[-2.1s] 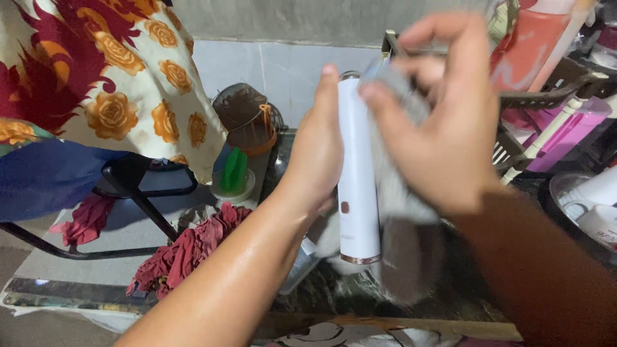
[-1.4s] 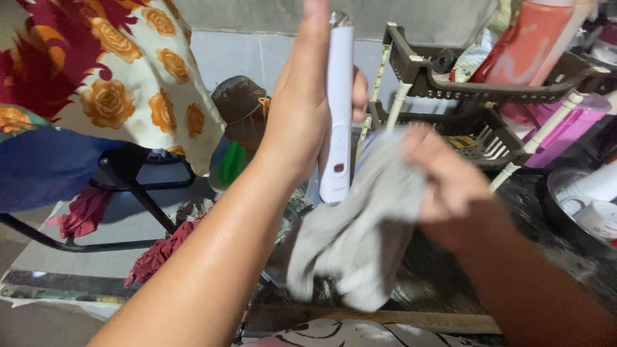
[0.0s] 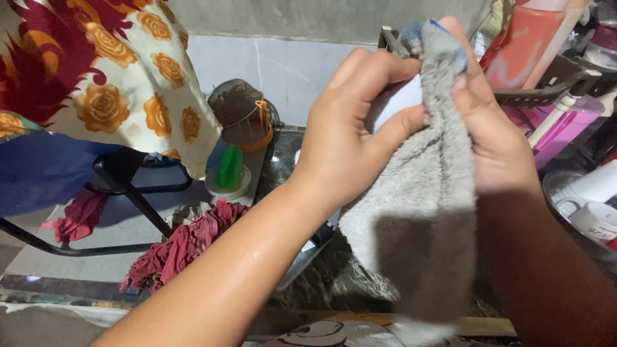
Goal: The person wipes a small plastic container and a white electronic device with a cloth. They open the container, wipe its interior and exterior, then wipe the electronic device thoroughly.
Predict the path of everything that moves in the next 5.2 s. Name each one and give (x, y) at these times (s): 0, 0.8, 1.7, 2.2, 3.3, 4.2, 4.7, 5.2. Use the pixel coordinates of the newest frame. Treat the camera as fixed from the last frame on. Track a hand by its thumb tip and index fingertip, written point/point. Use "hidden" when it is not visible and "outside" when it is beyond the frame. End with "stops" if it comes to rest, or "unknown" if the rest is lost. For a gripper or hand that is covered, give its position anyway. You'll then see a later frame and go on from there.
white cylindrical electronic device: (397, 102) (409, 107) (387, 130) (364, 141) (295, 168) (466, 195) (458, 173) (465, 177)
grey cloth with blue and yellow stripes: (424, 183) (448, 193) (451, 223) (389, 233) (367, 230) (408, 243) stops
translucent plastic sleeve: hidden hidden hidden hidden (401, 157) (401, 157) (427, 143) (428, 156)
left hand: (422, 113)/(408, 79) (437, 122)/(427, 81) (354, 62)/(372, 74) (339, 66)/(363, 95) (248, 109)/(260, 138) (355, 216)/(354, 216) (421, 158)/(414, 156) (415, 153)/(410, 155)
right hand: (464, 73)/(447, 25) (448, 99)/(424, 94) (442, 142)/(390, 164) (373, 165)/(355, 151) (362, 228)/(371, 208) (465, 179)/(455, 196) (447, 165)/(440, 172) (474, 168)/(447, 176)

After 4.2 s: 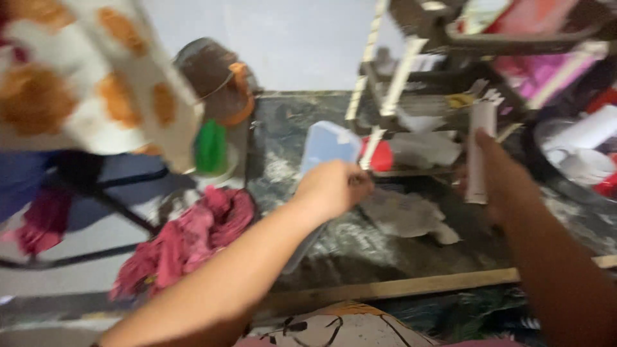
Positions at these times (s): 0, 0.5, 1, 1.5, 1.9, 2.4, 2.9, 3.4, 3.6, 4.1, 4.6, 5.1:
white cylindrical electronic device: (480, 152) (470, 129) (485, 134) (506, 146) (517, 87) (520, 99) (516, 179) (513, 169) (494, 158) (431, 220) (477, 175) (450, 110)
translucent plastic sleeve: (417, 120) (440, 98) (446, 114) (461, 106) (488, 107) (475, 106) (499, 95) (546, 74) (520, 89) (433, 175) (502, 142) (450, 90)
left hand: (366, 189)/(363, 187) (430, 116)/(421, 115) (427, 111)/(420, 113) (439, 108)/(436, 107) (451, 114)/(448, 114) (442, 101)/(434, 102) (469, 102)/(471, 102) (485, 105)/(484, 101) (491, 133)/(488, 131) (455, 196)/(448, 216) (493, 172)/(479, 202) (435, 243)/(419, 240)
right hand: (481, 135)/(467, 154) (461, 122)/(449, 130) (496, 122)/(463, 134) (498, 138)/(483, 154) (477, 112)/(504, 89) (498, 96)/(497, 95) (520, 142)/(493, 118) (515, 134)/(496, 129) (510, 127)/(494, 137) (455, 282)/(430, 250) (475, 182)/(440, 174) (447, 105)/(443, 117)

